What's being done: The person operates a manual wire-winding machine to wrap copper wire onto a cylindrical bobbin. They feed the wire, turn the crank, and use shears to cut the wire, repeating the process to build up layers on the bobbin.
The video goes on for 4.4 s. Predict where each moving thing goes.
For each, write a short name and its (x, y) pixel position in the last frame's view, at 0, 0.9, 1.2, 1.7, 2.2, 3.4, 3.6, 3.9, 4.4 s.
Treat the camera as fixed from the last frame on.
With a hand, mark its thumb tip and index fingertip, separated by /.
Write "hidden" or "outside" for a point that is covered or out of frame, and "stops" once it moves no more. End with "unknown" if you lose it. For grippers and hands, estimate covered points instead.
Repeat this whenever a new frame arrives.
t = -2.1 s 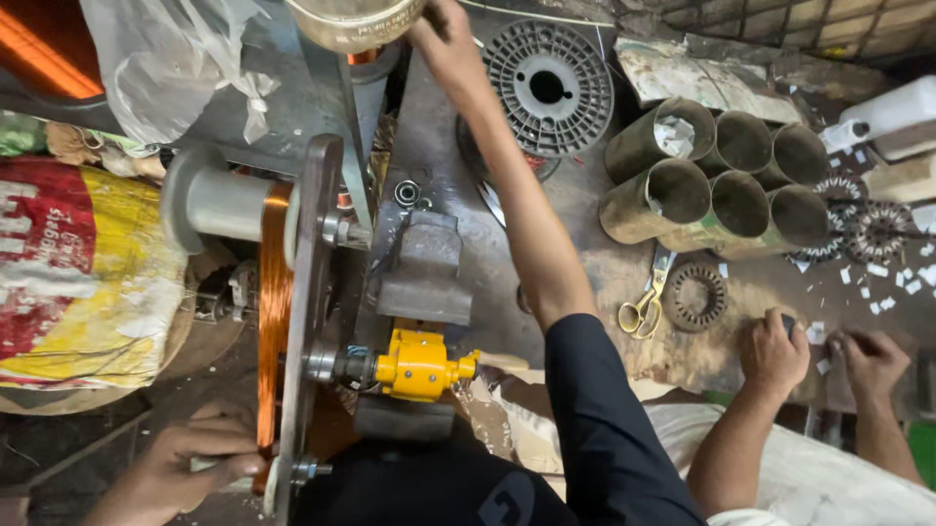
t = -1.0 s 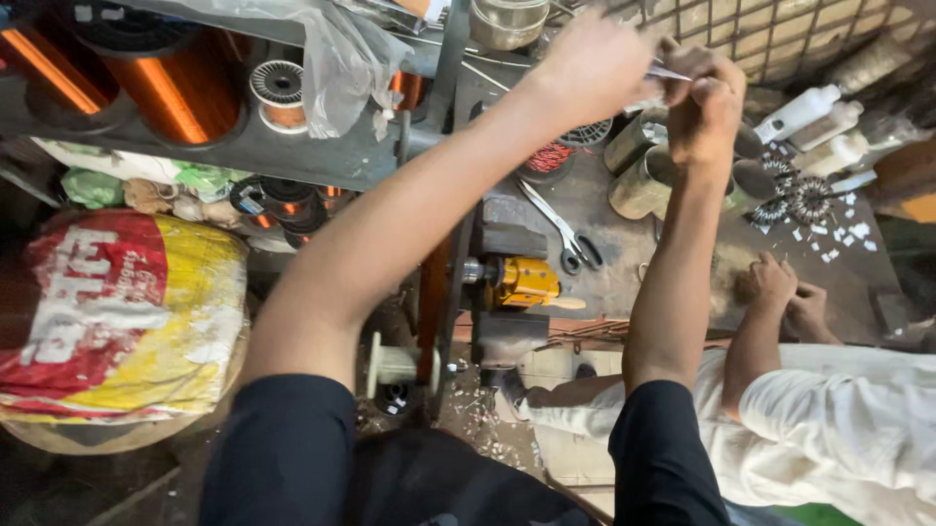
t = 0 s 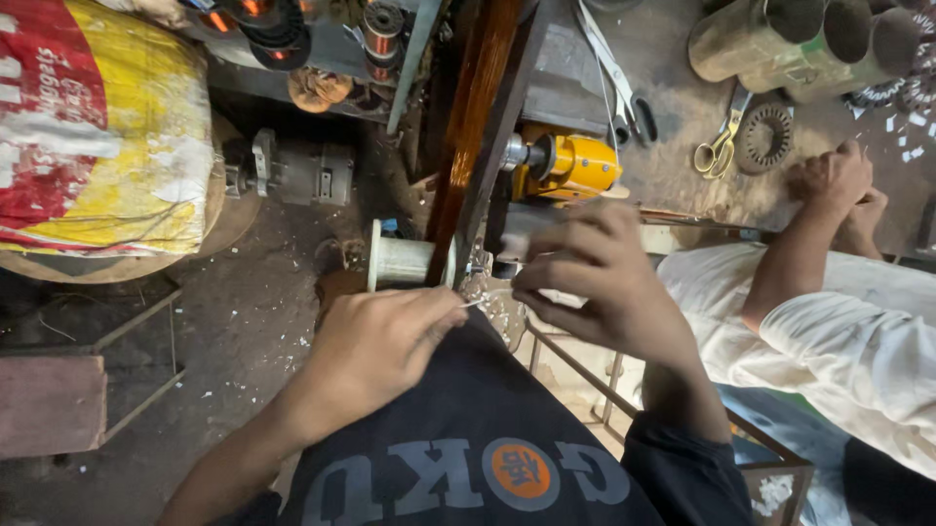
winding frame with white bobbins and copper coil: (480, 131) (485, 129) (484, 126) (487, 115) (497, 112) stops
thin white tie wire: (490, 298) (520, 211) (516, 195) (535, 142) (539, 133) (548, 130) (554, 128) stops
left hand: (464, 327)/(458, 316) (452, 221)/(433, 156) (453, 223)/(437, 160) (441, 198)/(447, 173) (461, 196)/(466, 174) (465, 192)/(470, 172) (468, 204)/(472, 182) (474, 193)/(463, 176) (449, 193)/(448, 173)
right hand: (512, 318)/(506, 281) (509, 233)/(513, 212) (481, 221)/(477, 195) (474, 210)/(473, 184) (486, 214)/(490, 184) (476, 213)/(478, 191) (486, 215)/(491, 190) (494, 197)/(499, 176) (504, 188)/(503, 163)

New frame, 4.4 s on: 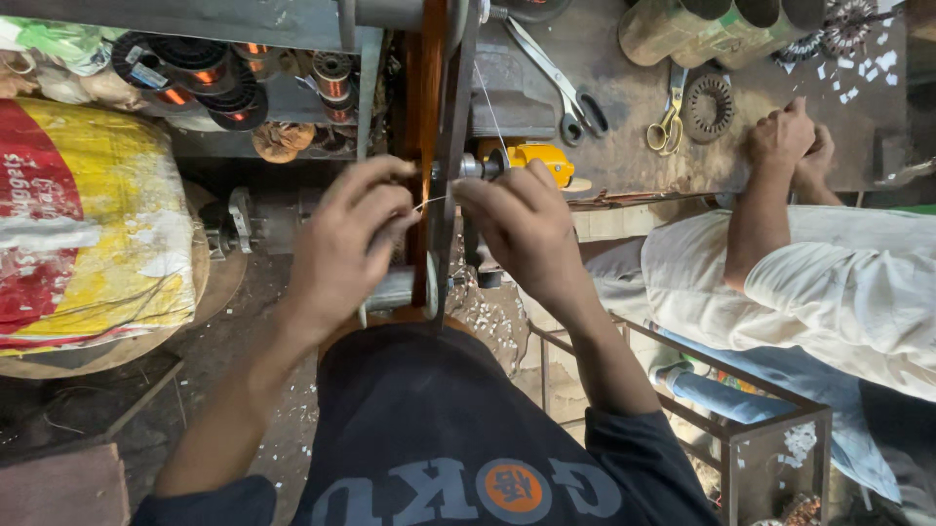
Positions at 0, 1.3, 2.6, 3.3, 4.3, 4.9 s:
winding frame with white bobbins and copper coil: (442, 139) (442, 139) (442, 139) (442, 139) (442, 139) (436, 174)
black-handled shears: (567, 94) (664, 242) (437, 351) (684, 126) (587, 139) (587, 139)
thin white tie wire: (502, 143) (448, 215) (445, 209) (532, 81) hidden hidden
left hand: (413, 219)/(408, 201) (410, 270)/(395, 261) (418, 253)/(402, 244) (626, 199)/(627, 197) (487, 332)/(495, 322) (417, 269)/(414, 252)
right hand: (460, 204)/(454, 183) (616, 255)/(611, 245) (451, 435)/(422, 364) (666, 186)/(702, 141) (582, 249)/(578, 241) (435, 316)/(442, 283)

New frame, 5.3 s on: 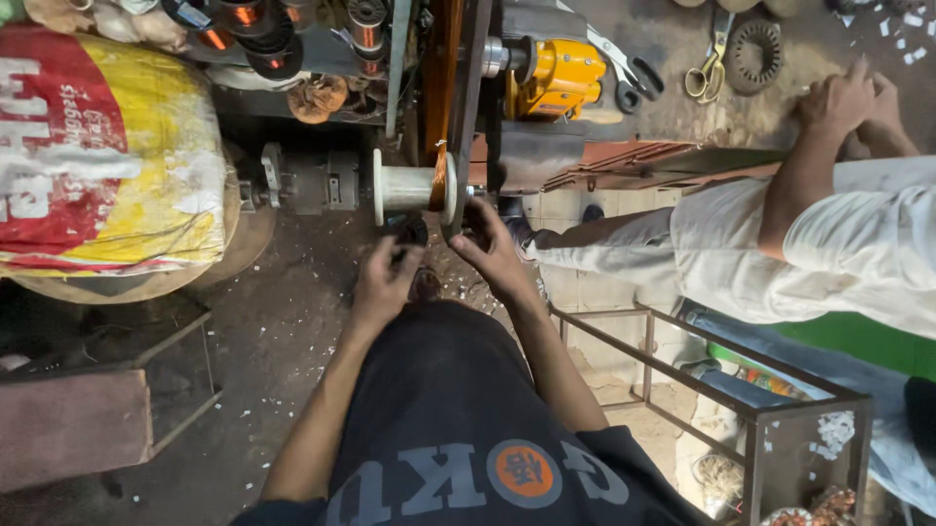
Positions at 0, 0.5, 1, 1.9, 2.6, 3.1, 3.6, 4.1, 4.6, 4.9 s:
winding frame with white bobbins and copper coil: (450, 73) (452, 59) (459, 35) (462, 5) (452, 14) (470, 32) (470, 47) (457, 66) (440, 36) (445, 48)
yellow crank handle: (603, 111) (603, 111) (602, 86) (583, 105) (610, 121) (642, 55) (600, 41) (589, 125) (640, 54) (609, 31)
thin copper wire strand: (407, 245) (409, 259) (399, 203) (404, 251) (407, 248) (406, 234) (406, 252) (406, 284) (405, 259) (406, 263)
left hand: (417, 257)/(408, 259) (417, 263)/(426, 264) (407, 205)/(417, 214) (409, 255)/(415, 257) (413, 256)/(418, 258) (409, 244)/(418, 246) (408, 261)/(420, 264) (410, 286)/(418, 289) (412, 263)/(421, 265) (410, 268)/(418, 269)
right hand: (455, 242)/(466, 203) (472, 244)/(457, 208) (607, 97)/(608, 62) (575, 137)/(576, 132) (633, 139)/(634, 136) outside/(683, 25) (602, 25)/(599, 17) (592, 152)/(594, 145) (669, 10)/(672, 26) (611, 12)/outside

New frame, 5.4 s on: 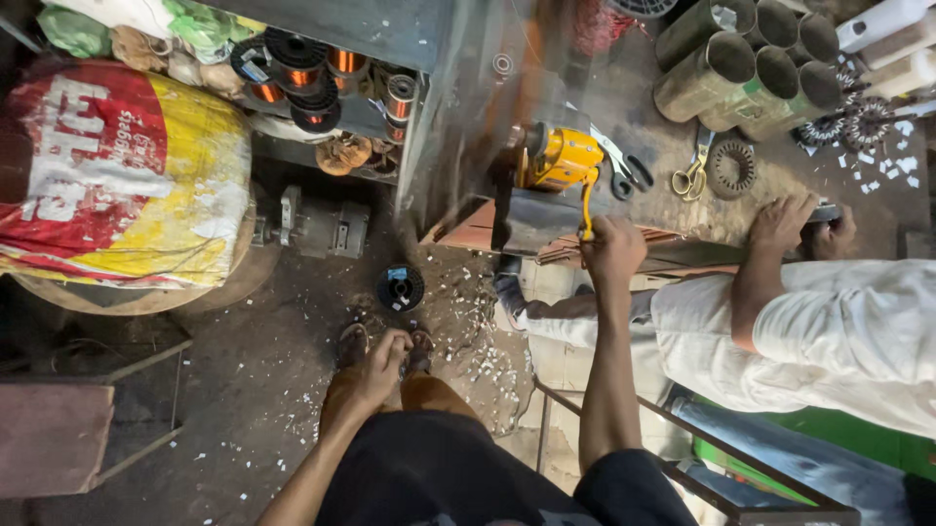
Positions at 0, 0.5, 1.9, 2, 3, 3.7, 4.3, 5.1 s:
winding frame with white bobbins and copper coil: (468, 131) (472, 122) (483, 141) (471, 127) (486, 136) (470, 124) (491, 124) (470, 118)
yellow crank handle: (586, 207) (630, 147) (605, 136) (599, 160) (606, 133) (613, 201) (598, 156) (627, 156)
thin copper wire strand: (401, 333) (406, 309) (405, 321) stops
left hand: (405, 340)/(412, 342) (408, 313)/(414, 319) (407, 323)/(415, 328) stops
right hand: (590, 226)/(594, 226) (654, 110)/(656, 126) (609, 121)/(608, 112) (593, 142)/(594, 134) (612, 114)/(611, 109) (641, 185)/(638, 210) (594, 135)/(595, 130) (660, 117)/(660, 135)

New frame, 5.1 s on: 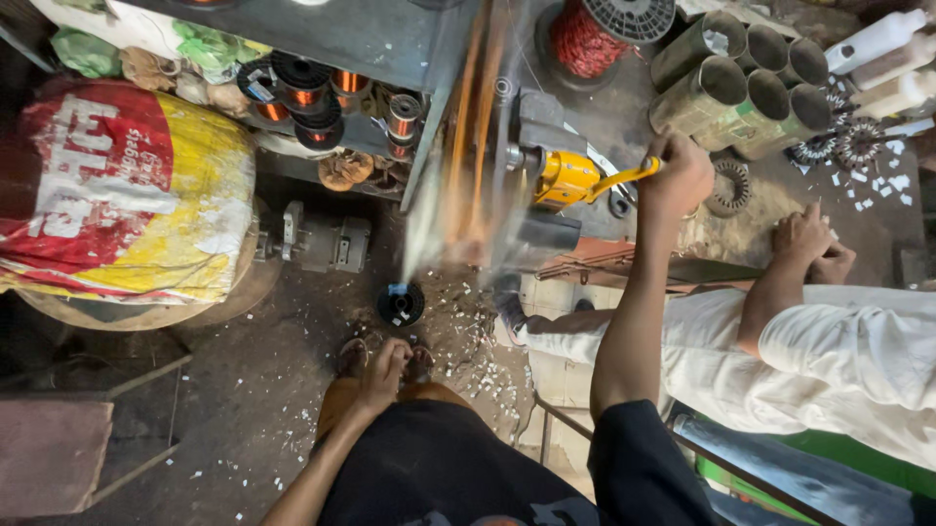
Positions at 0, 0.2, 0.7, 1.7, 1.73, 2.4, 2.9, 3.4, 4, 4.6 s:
winding frame with white bobbins and copper coil: (471, 139) (478, 134) (468, 139) (471, 137) (470, 140) (472, 138) (475, 170) (480, 166) (471, 138) (474, 141)
yellow crank handle: (624, 177) (613, 152) (581, 221) (588, 190) (587, 192) (626, 184) (589, 191) (603, 223) (602, 155) (600, 229)
right hand: (656, 140)/(656, 156) (625, 124)/(628, 129) (585, 234)/(584, 229) (581, 185)/(584, 180) (582, 195)/(583, 190) (666, 137)/(663, 164) (581, 171)/(588, 169) (630, 221)/(629, 240) (606, 132)/(611, 132) (616, 230)/(617, 240)

